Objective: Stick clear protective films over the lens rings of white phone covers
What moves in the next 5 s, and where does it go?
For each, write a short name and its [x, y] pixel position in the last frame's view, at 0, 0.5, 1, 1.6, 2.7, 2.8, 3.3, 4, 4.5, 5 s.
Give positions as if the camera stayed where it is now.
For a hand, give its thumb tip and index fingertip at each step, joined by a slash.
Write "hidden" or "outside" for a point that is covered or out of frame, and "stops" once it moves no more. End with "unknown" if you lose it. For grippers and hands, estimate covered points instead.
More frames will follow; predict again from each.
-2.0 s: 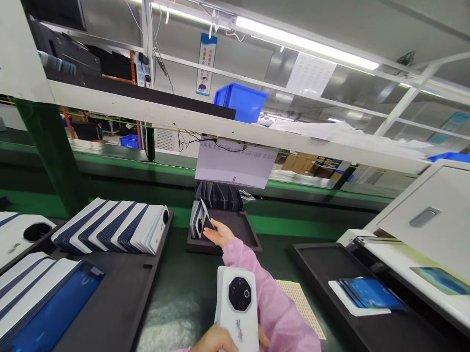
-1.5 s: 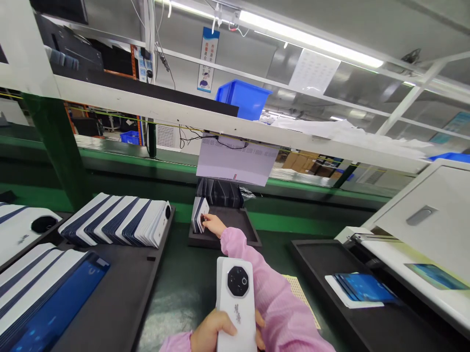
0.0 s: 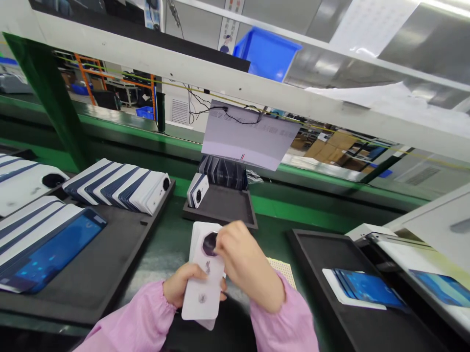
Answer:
stack of white phone covers: [203, 274] [203, 274] [205, 273] [206, 273] [206, 273] [206, 274] [206, 273] [172, 282] [176, 294] [171, 295]
white phone cover: [205, 274] [202, 269] [205, 268] [206, 268] [206, 269] [206, 269] [207, 269] [210, 282] [204, 297] [204, 297]
white phone cover: hidden hidden hidden hidden hidden hidden hidden [173, 282] [178, 294] [173, 295]
clear round protective film: [211, 243] [236, 277] [247, 233] [235, 236] [214, 244] [214, 244] [213, 243] [219, 257] [217, 261] [215, 265]
clear round protective film: hidden hidden hidden hidden hidden hidden hidden [178, 249] [186, 265] [197, 253]
left hand: [205, 278]/[224, 272] [199, 280]/[227, 274] [201, 282]/[230, 276] [202, 284]/[231, 276] [201, 287]/[231, 278] [202, 287]/[231, 276] [202, 285]/[229, 274] [166, 289]/[194, 275] [174, 312]/[199, 295] [168, 300]/[188, 299]
right hand: [222, 248]/[217, 259] [261, 270]/[243, 277] [262, 229]/[263, 220] [244, 229]/[241, 227] [229, 236]/[224, 237] [227, 236]/[222, 236] [220, 239]/[214, 231] [219, 258]/[220, 248] [190, 256]/[190, 256] [179, 308]/[174, 318]

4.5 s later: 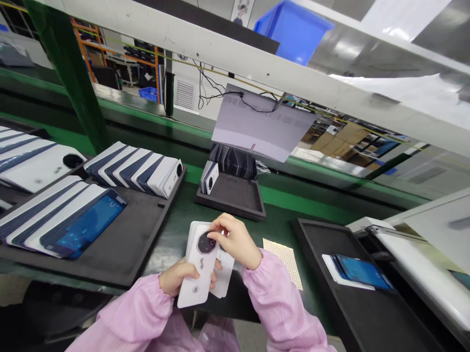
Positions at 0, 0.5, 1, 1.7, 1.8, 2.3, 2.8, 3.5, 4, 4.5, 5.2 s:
white phone cover: [199, 265] [196, 264] [199, 265] [202, 267] [202, 267] [202, 267] [202, 268] [202, 266] [201, 265] [229, 247] [226, 268]
clear round protective film: [207, 242] [216, 232] [225, 223] [226, 225] [226, 225] [214, 240] [213, 241] [212, 241] [210, 240] [239, 231] [221, 249]
left hand: [197, 279]/[217, 266] [191, 269]/[209, 269] [191, 274]/[219, 267] [200, 275]/[225, 268] [201, 275]/[225, 269] [200, 275]/[224, 269] [198, 276]/[221, 268] [199, 274]/[222, 268] [201, 272]/[222, 265] [190, 267]/[215, 265] [193, 276]/[218, 268]
right hand: [210, 234]/[210, 234] [206, 274]/[202, 282] [231, 218]/[234, 215] [233, 222]/[236, 215] [234, 221]/[237, 215] [226, 229]/[227, 223] [221, 234]/[220, 229] [219, 235]/[219, 229] [210, 239]/[210, 220] [240, 227]/[241, 226] [219, 232]/[219, 232]

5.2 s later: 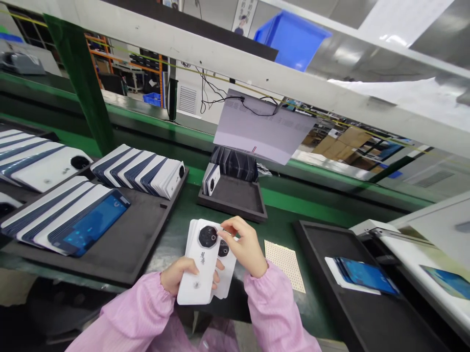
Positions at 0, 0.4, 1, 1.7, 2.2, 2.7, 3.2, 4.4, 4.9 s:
white phone cover: [200, 262] [202, 265] [199, 262] [201, 261] [204, 266] [205, 266] [205, 267] [219, 265] [233, 255]
white phone cover: hidden hidden hidden hidden hidden hidden hidden [195, 255] [201, 265]
clear round protective film: [208, 237] [212, 242] [232, 222] [233, 221] [218, 238] [219, 240] [217, 241] [223, 245] hidden
clear round protective film: hidden hidden hidden hidden hidden hidden hidden [199, 229] [211, 242]
left hand: [195, 274]/[219, 266] [199, 281]/[220, 266] [193, 269]/[217, 262] [196, 268]/[219, 263] [199, 273]/[223, 271] [201, 275]/[224, 272] [202, 275]/[225, 272] [189, 261]/[215, 254] [199, 278]/[222, 270]
right hand: [221, 231]/[220, 230] [216, 235]/[218, 238] [242, 220]/[243, 219] [242, 219]/[242, 217] [230, 231]/[227, 231] [230, 231]/[228, 229] [226, 233]/[222, 234] [222, 241]/[224, 233] [215, 236]/[216, 233]

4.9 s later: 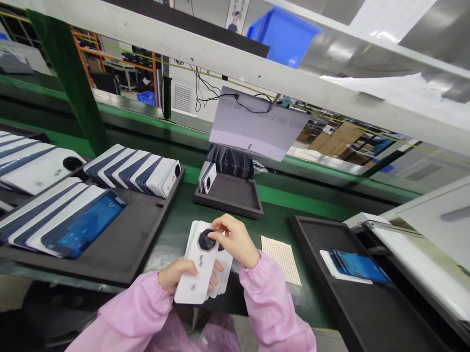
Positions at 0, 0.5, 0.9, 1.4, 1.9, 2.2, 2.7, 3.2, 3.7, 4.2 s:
white phone cover: [198, 263] [201, 265] [202, 266] [198, 262] [199, 263] [202, 263] [203, 262] [203, 265] [203, 265] [225, 234]
clear round protective film: [207, 240] [210, 243] [211, 243] [221, 232] [231, 222] [231, 222] [231, 225] [214, 239] [214, 239] [239, 220]
right hand: [210, 233]/[211, 231] [214, 234]/[218, 233] [216, 236]/[218, 234] [217, 263]/[217, 270] [238, 218]/[239, 218] [239, 218]/[239, 218] [239, 220]/[239, 219] [221, 234]/[220, 234] [222, 232]/[220, 233] [242, 218]/[241, 214]

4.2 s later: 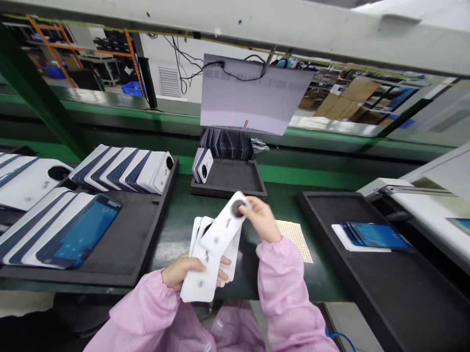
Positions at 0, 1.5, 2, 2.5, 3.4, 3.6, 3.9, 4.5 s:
white phone cover: [225, 225] [230, 251] stops
white phone cover: [202, 269] [200, 259] [202, 258] [200, 257] [204, 260] [204, 260] [205, 260] [225, 231]
clear round protective film: [238, 208] hidden hidden [225, 230] hidden hidden hidden hidden
clear round protective film: hidden [202, 235] [205, 234] [230, 212] [215, 229] [212, 232] [214, 233] [240, 212]
left hand: [205, 271]/[227, 262] [196, 274]/[218, 263] [201, 269]/[217, 263] [195, 268]/[221, 260] [202, 270]/[226, 263] [203, 269]/[226, 263] [203, 272]/[226, 264] [206, 276]/[227, 267]
right hand: [241, 206]/[240, 202] [213, 229]/[213, 230] [216, 243]/[215, 251] [234, 209]/[235, 207] [227, 220]/[227, 213] [223, 224]/[222, 219] [221, 226]/[219, 221] [241, 210]/[239, 203]

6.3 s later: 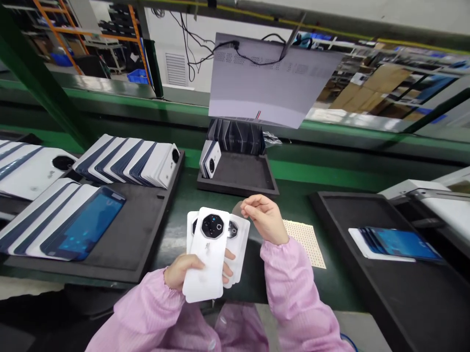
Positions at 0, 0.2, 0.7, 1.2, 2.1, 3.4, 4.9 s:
stack of white phone covers: [206, 255] [207, 255] [208, 255] [209, 257] [209, 259] [208, 260] [202, 264]
white phone cover: [207, 254] [209, 254] [210, 254] [211, 256] [211, 258] [210, 259] [230, 268]
clear round protective film: [239, 211] [237, 212] [236, 216] [222, 230] [220, 232] [220, 232] hidden
right hand: [245, 207]/[246, 203] [243, 209]/[244, 206] [243, 212]/[244, 208] [234, 222]/[234, 215] [228, 224]/[224, 222] [231, 229]/[231, 220] [218, 229]/[217, 227]

